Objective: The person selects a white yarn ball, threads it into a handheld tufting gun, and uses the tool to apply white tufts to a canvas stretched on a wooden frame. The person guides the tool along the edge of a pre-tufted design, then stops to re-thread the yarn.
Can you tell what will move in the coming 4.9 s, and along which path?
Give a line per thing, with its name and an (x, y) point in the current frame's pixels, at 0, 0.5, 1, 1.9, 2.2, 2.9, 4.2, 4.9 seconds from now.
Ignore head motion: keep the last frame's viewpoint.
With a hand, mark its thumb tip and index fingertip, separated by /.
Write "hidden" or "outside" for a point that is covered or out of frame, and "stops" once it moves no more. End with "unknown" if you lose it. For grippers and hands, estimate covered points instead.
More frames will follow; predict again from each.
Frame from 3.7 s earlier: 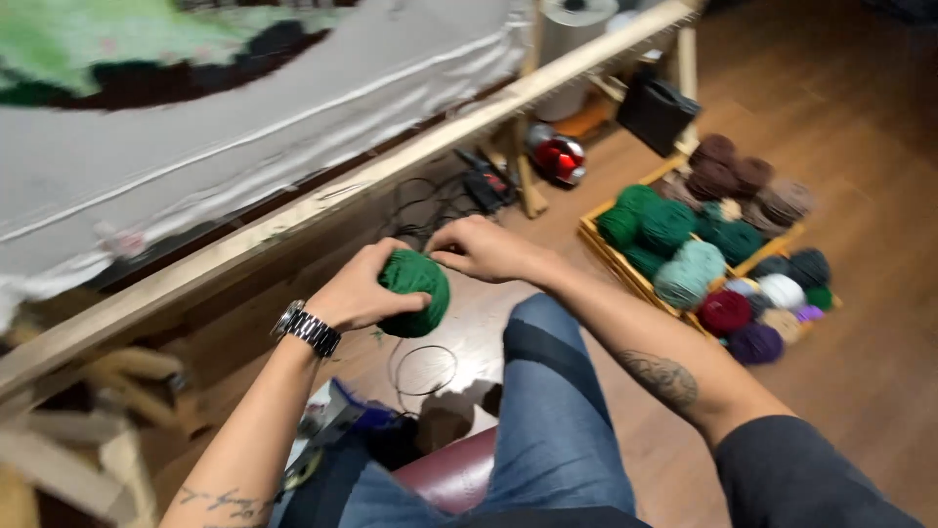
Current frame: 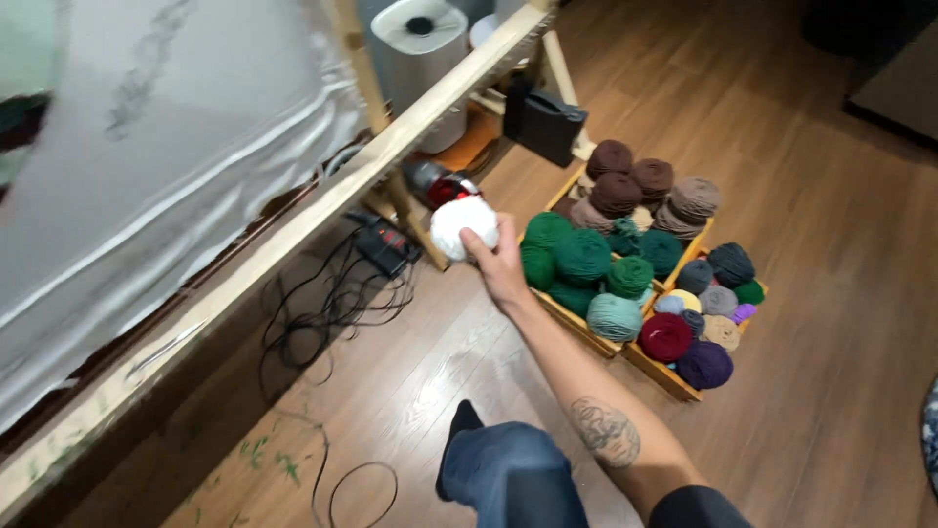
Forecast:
white yarn ball: (463, 227) (423, 428) outside outside outside hidden hidden hidden
right hand: (468, 230)/(483, 222) (476, 484)/(460, 479) (439, 503)/(438, 481) (434, 435)/(437, 372) (399, 427)/(412, 356) outside/(158, 516) outside (361, 445)/(343, 419)

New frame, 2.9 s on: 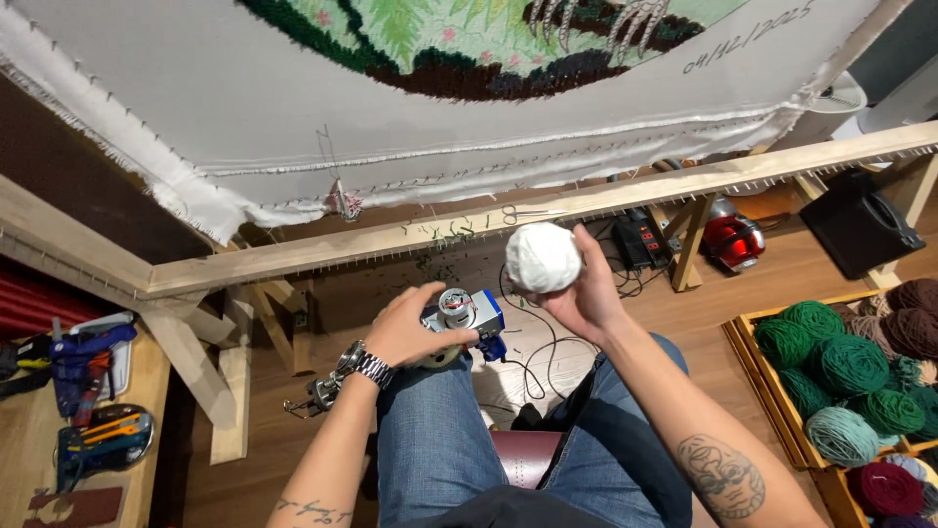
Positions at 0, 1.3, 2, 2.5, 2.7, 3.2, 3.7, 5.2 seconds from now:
white yarn ball: (542, 257) (551, 249) (721, 329) (854, 377) (813, 400) (862, 350) (862, 350) hidden
silver and blue tufting gun: (431, 326) (434, 348) stops
left hand: (479, 331)/(442, 287) (493, 254)/(496, 250) (465, 204)/(483, 188) (606, 291)/(623, 298) (626, 309)/(641, 319) (491, 246)/(512, 255) (481, 249)/(500, 256) (450, 276)/(472, 283)
right hand: (576, 227)/(529, 234) (577, 225)/(531, 230) (647, 269)/(614, 259) (750, 362)/(718, 344) (718, 353)/(705, 356) (776, 357)/(767, 356) (784, 344)/(775, 358) outside

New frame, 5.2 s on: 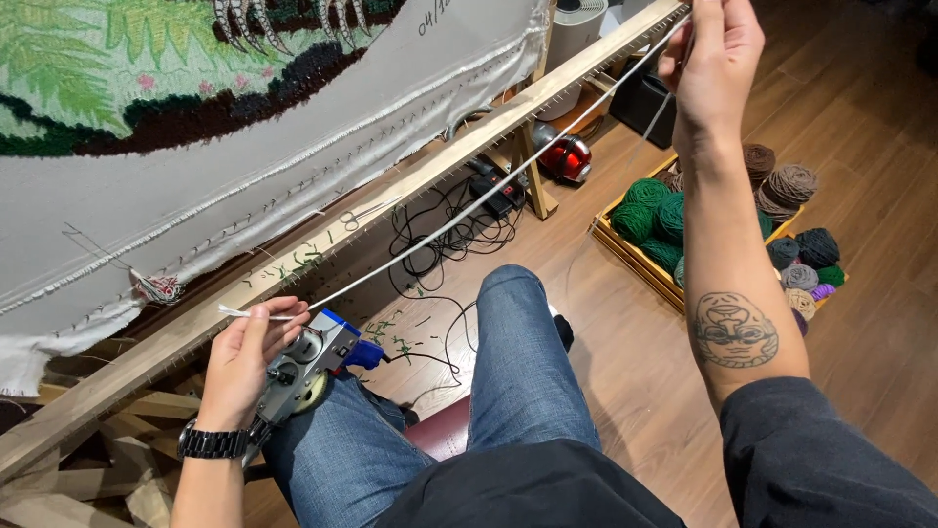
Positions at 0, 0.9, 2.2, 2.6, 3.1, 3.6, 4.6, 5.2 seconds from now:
left hand: (263, 307)/(296, 302) (259, 314)/(293, 307) (243, 261)/(256, 252) (262, 278)/(256, 261) (240, 283)/(265, 290) (244, 334)/(237, 338) (238, 472)/(223, 443) (240, 470)/(227, 445)
right hand: outside/(687, 14) (647, 29)/(634, 40) (279, 254)/(268, 251) (264, 273)/(251, 269) (246, 280)/(230, 278) (230, 337)/(224, 338) (237, 443)/(241, 440) (233, 448)/(226, 449)

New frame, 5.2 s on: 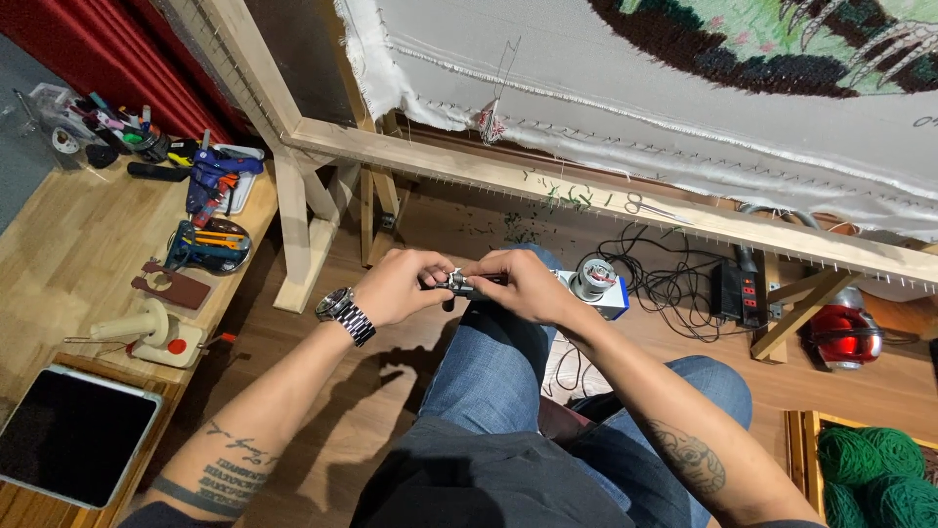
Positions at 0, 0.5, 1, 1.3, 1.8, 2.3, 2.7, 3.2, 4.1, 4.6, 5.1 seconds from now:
silver and blue tufting gun: (548, 290) (547, 290) (533, 284) (533, 284) (533, 284) (533, 284) (533, 284) (538, 288) (534, 287) (532, 287) (527, 290)
wire threader with red and white tassel: (490, 122) (490, 122) (490, 122) (490, 122) (446, 184) (397, 255) (398, 344) (381, 337) (390, 318) (377, 313) (391, 330)
left hand: (447, 297)/(451, 272) (442, 278)/(449, 273) (425, 251)/(431, 251) (465, 138)/(462, 141) (527, 45)/(524, 48) (431, 197)/(435, 194) (414, 286)/(415, 274) (408, 286)/(411, 273) (407, 294)/(415, 277) (401, 294)/(408, 279) (403, 290)/(405, 278)
right hand: (467, 283)/(459, 277) (465, 286)/(453, 262) (439, 267)/(436, 267) (484, 186)/(479, 189) (535, 168)/(528, 171) (529, 193)/(529, 189) (481, 224)/(471, 218) (432, 256)/(426, 252) (427, 281)/(424, 275) (422, 280)/(422, 277) (418, 280)/(417, 277)

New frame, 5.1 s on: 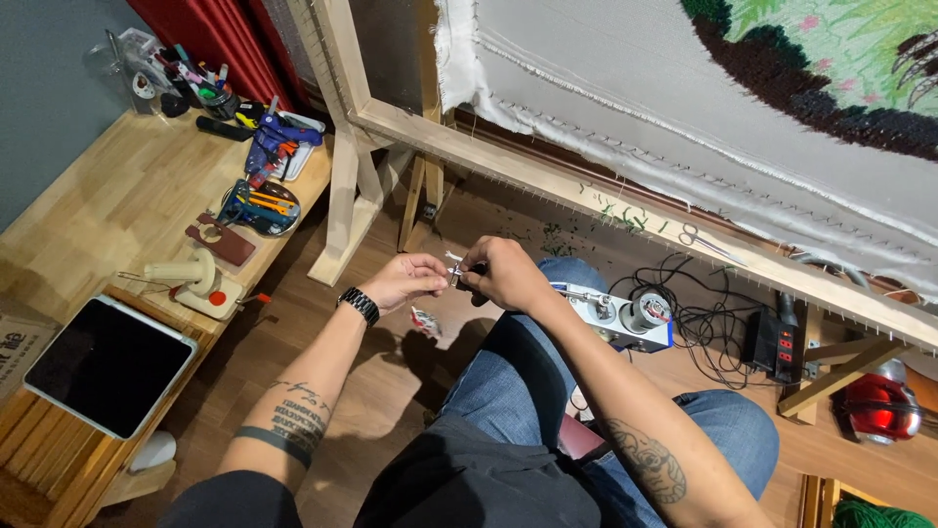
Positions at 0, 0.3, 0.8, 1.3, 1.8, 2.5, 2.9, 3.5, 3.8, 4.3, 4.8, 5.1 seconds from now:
wire threader with red and white tassel: (425, 321) (414, 304) (434, 315) (438, 320) (442, 315) (448, 315) (448, 315) (448, 315) (440, 317) (392, 332) (378, 321) (377, 326)
left hand: (445, 284)/(447, 272) (446, 286)/(446, 276) (458, 272)/(463, 256) (462, 264)/(463, 231) (463, 261)/(470, 255) (453, 269)/(459, 267) (445, 277)/(447, 274) (436, 279)/(442, 268) (443, 285)/(447, 275) (408, 303)/(415, 302) (396, 303)/(400, 300) (399, 310)/(403, 307)
right hand: (465, 277)/(464, 274) (460, 276)/(462, 272) (467, 256)/(466, 259) (475, 263)/(476, 259) (468, 254)/(463, 252) (474, 260)/(467, 254) (469, 261)/(462, 254) (462, 279)/(459, 274) (464, 280)/(464, 273) (465, 285)/(464, 279) (470, 292)/(476, 299) (469, 293)/(482, 303)

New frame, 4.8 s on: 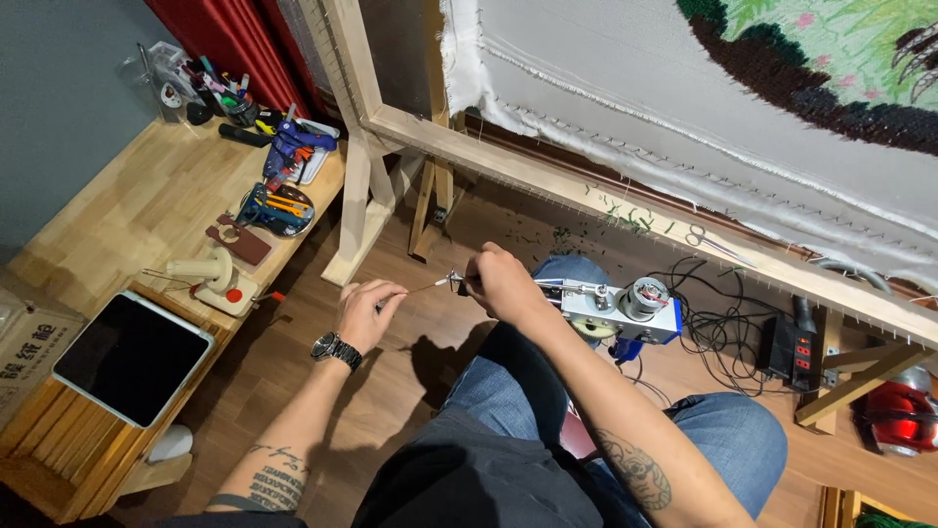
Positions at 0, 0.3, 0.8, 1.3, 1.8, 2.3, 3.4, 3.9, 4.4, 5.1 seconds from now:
silver and blue tufting gun: (577, 301) (577, 301) (581, 303) (562, 298) (562, 298) (562, 298) (593, 245) (720, 216) (822, 217) (818, 217)
wire threader with red and white tassel: (384, 314) (384, 320) (368, 340) (469, 251) (530, 224) (647, 169) (638, 178) (638, 178) hidden hidden
left hand: (402, 297)/(406, 294) (406, 304)/(409, 301) (376, 303)/(379, 297) (489, 198)/(497, 193) (569, 162)/(574, 167) (447, 267)/(454, 263) (516, 264)/(510, 274) (639, 209)/(633, 205) (686, 213)/(685, 216) (685, 238)/(682, 241)
right hand: (473, 285)/(478, 293) (472, 286)/(484, 295) (466, 277)/(474, 272) (504, 172)/(506, 168) (585, 138)/(586, 136) (744, 126)/(739, 129) (628, 327)/(627, 306) (737, 316)/(742, 306) outside/(933, 290) (805, 184)/(807, 172)

